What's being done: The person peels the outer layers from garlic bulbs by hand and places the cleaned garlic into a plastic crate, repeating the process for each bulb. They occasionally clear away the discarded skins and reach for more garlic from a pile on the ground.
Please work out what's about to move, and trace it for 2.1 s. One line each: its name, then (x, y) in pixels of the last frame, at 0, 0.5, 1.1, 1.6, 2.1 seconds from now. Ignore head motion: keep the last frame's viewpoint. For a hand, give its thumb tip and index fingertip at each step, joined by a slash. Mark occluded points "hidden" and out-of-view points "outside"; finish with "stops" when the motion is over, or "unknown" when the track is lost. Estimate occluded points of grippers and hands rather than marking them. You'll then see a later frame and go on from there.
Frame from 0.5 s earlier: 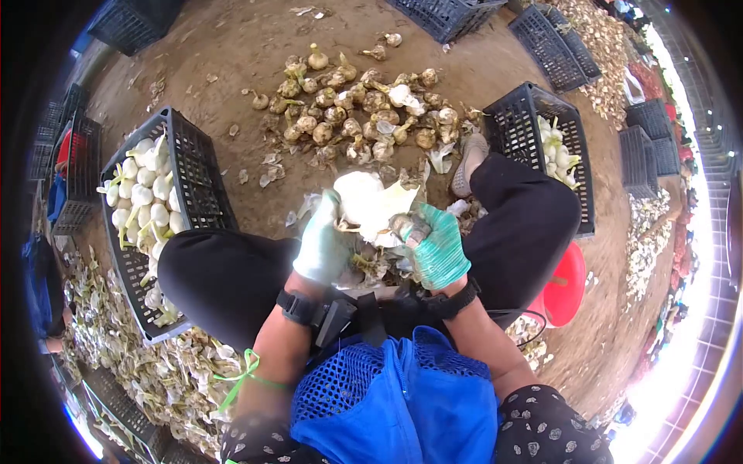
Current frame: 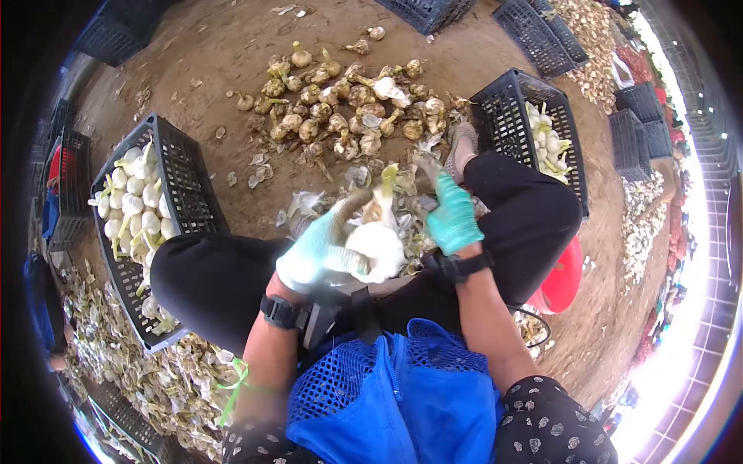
large white garlic bulb: (375, 249) (345, 204) (320, 223) (317, 221) (164, 210)
small gray knife: (402, 216) (400, 208) (370, 227) (356, 255) (392, 216)
left hand: (371, 268)/(375, 204) (338, 205)/(325, 175) (296, 193)/(311, 192) (318, 206)/(331, 215) (158, 186)/(153, 176)
right hand: (430, 194)/(423, 162) (392, 203)/(388, 191) (367, 225)/(361, 185) (339, 250)/(343, 236) (390, 208)/(383, 200)

